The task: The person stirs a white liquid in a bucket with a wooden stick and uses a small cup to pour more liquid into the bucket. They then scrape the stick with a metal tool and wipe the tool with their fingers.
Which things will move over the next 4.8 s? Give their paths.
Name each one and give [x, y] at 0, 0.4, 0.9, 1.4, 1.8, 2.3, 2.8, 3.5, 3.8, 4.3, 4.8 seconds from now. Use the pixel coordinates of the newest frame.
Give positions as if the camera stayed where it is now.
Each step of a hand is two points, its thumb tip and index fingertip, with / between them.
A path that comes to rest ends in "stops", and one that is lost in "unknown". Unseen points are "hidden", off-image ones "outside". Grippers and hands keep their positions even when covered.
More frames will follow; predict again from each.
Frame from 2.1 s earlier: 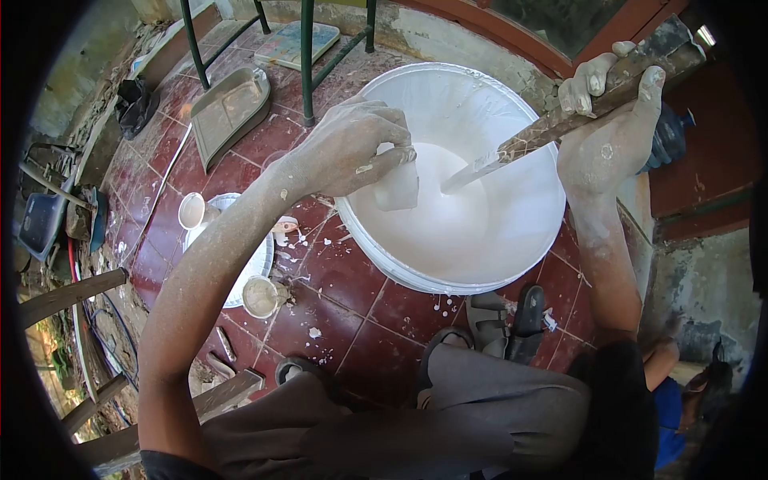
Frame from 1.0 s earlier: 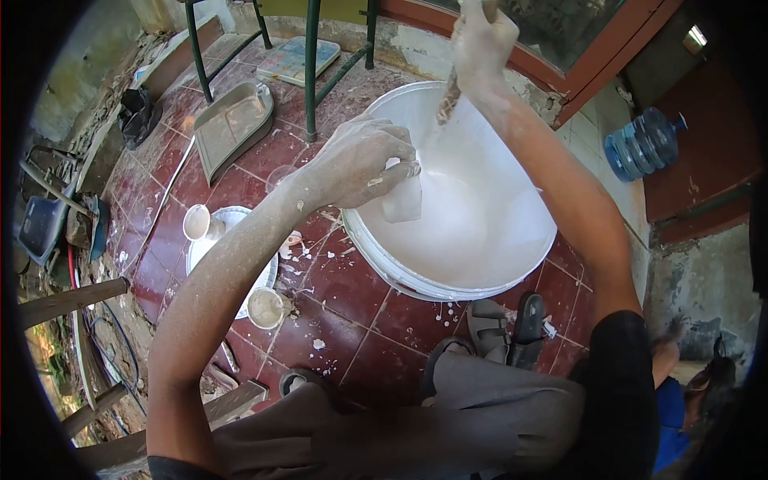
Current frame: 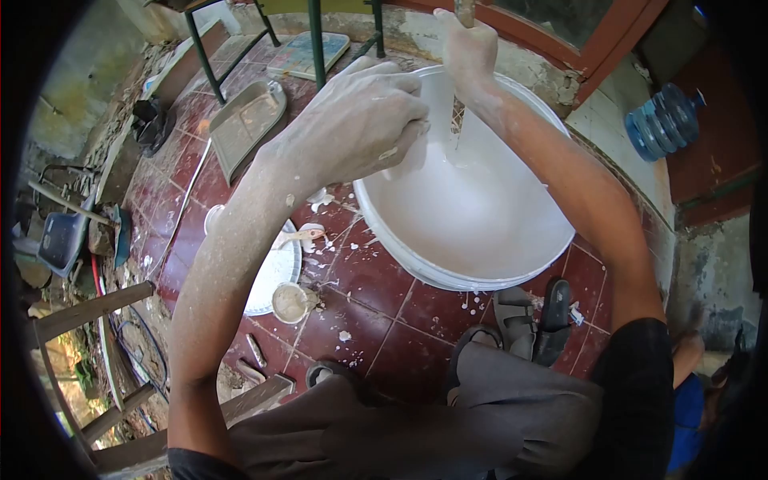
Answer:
paint-stained wooden stirring stick: [460, 90] [468, 140] [468, 95] [481, 153] [489, 91] [504, 159] [468, 146] [456, 153] [525, 139] [484, 146] [442, 96]
small white plastic scoop cup: [408, 154] [393, 173] [398, 174] [394, 204] [390, 185] [366, 206] [388, 194] [409, 192] [403, 189] [413, 188] [416, 187]
left hand: [405, 129]/[402, 122] [409, 138]/[401, 134] [404, 144]/[399, 136] [412, 160]/[404, 161] [400, 153]/[396, 151] [399, 167]/[388, 165] [396, 164]/[391, 159] [388, 165]/[397, 153] [383, 165]/[391, 155] [393, 168]/[399, 158] [403, 172]/[404, 162]
right hand: [437, 20]/[444, 47] [455, 67]/[480, 91] [441, 19]/[456, 39] [484, 66]/[508, 96] [483, 23]/[491, 41] [504, 72]/[524, 94] [476, 72]/[494, 101] [454, 75]/[467, 99] [521, 63]/[528, 80] [469, 76]/[486, 94] [425, 25]/[425, 43]

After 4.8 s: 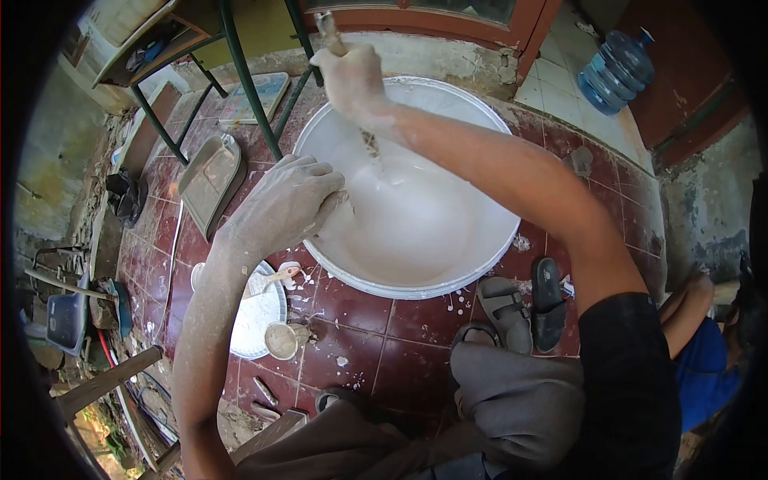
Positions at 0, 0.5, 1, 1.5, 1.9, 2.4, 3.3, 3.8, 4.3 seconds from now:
paint-stained wooden stirring stick: [358, 118] [432, 138] [356, 123] [455, 138] [453, 147] [454, 149] [435, 134] [416, 165] [435, 165]
small white plastic scoop cup: [335, 217] [325, 222] [308, 207] [214, 188] [257, 254] [259, 290] [242, 291] hidden hidden
left hand: [328, 203]/[329, 193] [330, 205]/[327, 199] [315, 180]/[310, 176] [196, 182]/[212, 174] [239, 259]/[242, 254] [245, 304]/[245, 299] [278, 172]/[279, 150] [438, 179]/[427, 171] [458, 184]/[452, 180]
right hand: [322, 57]/[329, 73] [400, 78]/[410, 93] [316, 59]/[330, 78] [485, 70]/[481, 77] [485, 89]/[482, 100] [484, 89]/[483, 105] [508, 53]/[453, 70] [368, 84]/[390, 132] [370, 83]/[415, 123]

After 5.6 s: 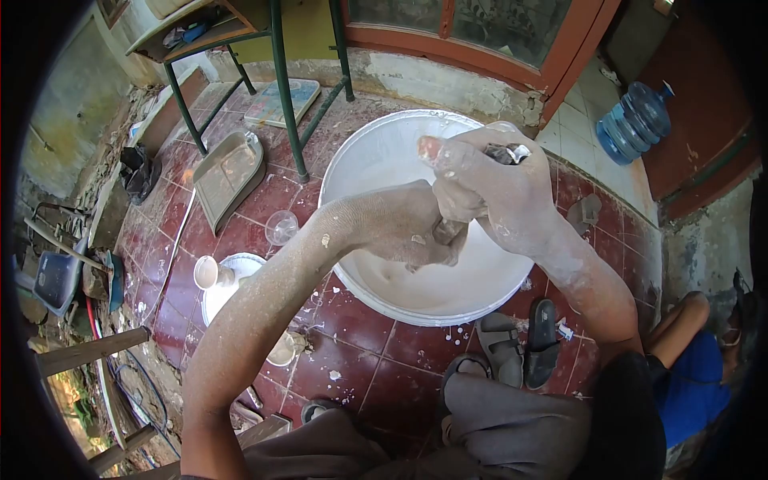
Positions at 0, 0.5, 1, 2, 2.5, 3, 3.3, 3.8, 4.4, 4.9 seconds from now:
paint-stained wooden stirring stick: [450, 226] [450, 196] [457, 189] [469, 214] [480, 221] [463, 222] [469, 178] [474, 193] [467, 172] [443, 174]
left hand: [448, 246]/[448, 237] [436, 221]/[440, 211] [443, 212]/[455, 196] [458, 238]/[458, 234] [455, 247]/[457, 228] [429, 247]/[431, 236] [467, 191]/[461, 181] [472, 210]/[470, 202] [458, 213]/[455, 206] [448, 240]/[451, 227]
right hand: [431, 153]/[451, 203] [425, 150]/[443, 197] [409, 173]/[433, 199] [438, 149]/[469, 191] [490, 144]/[514, 185] [481, 141]/[486, 173] [444, 119]/[473, 154] [448, 127]/[481, 162] [425, 155]/[457, 180] [408, 177]/[453, 194]

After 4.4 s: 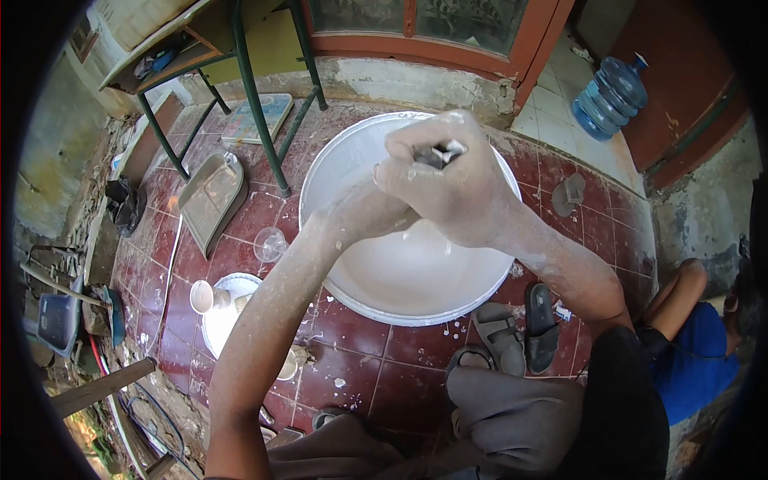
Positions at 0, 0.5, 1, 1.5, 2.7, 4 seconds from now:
paint-stained wooden stirring stick: [434, 174] [411, 178] [358, 211] [388, 159] [416, 221] [432, 218]
left hand: [433, 213]/[430, 207] [427, 240]/[428, 228] [403, 261]/[401, 246] [404, 240]/[412, 221] [407, 245]/[405, 230] [418, 226]/[421, 211]
right hand: [386, 165]/[422, 185] [372, 190]/[418, 200] [335, 221]/[361, 228] [341, 172]/[378, 191] [408, 171]/[424, 195] [387, 225]/[435, 229]

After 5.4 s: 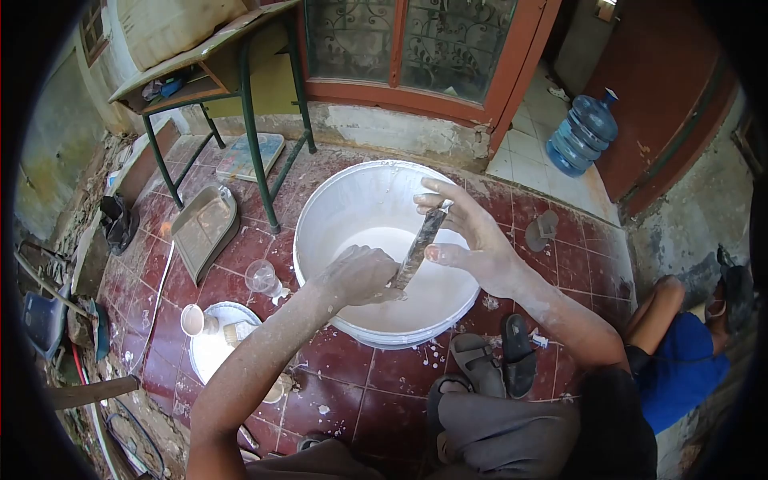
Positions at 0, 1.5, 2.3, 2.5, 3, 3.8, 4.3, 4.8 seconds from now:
paint-stained wooden stirring stick: [413, 259] [464, 181] [429, 246] [409, 250] [407, 236] [400, 268] [400, 254] [411, 253]
left hand: [400, 296]/[384, 284] [418, 275]/[408, 246] [419, 253]/[411, 248] [405, 268]/[400, 259] [412, 256]/[408, 248] [404, 286]/[404, 275] [400, 268]/[403, 261] [412, 268]/[411, 258]
right hand: [429, 246]/[429, 183] [443, 133]/[447, 169] [401, 231]/[434, 245] [427, 222]/[433, 246] [401, 262]/[442, 257] [424, 244]/[447, 264] [396, 298]/[449, 292] [405, 267]/[444, 281]

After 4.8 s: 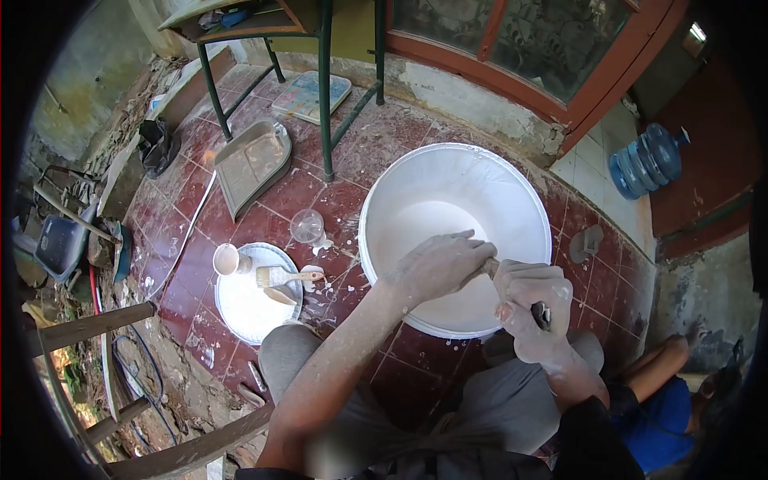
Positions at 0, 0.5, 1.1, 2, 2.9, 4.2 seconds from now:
paint-stained wooden stirring stick: [492, 266] [492, 279] [499, 268] [494, 285] [483, 249] [493, 280]
left hand: [481, 272]/[482, 261] [477, 283]/[477, 277] [487, 276]/[483, 268] [476, 290]/[471, 283] [466, 253]/[464, 245] [468, 283]/[469, 277]
right hand: [501, 300]/[523, 313] [502, 279]/[519, 295] [509, 300]/[542, 312] [533, 270]/[538, 277] [512, 292]/[529, 292] [513, 264]/[527, 279]

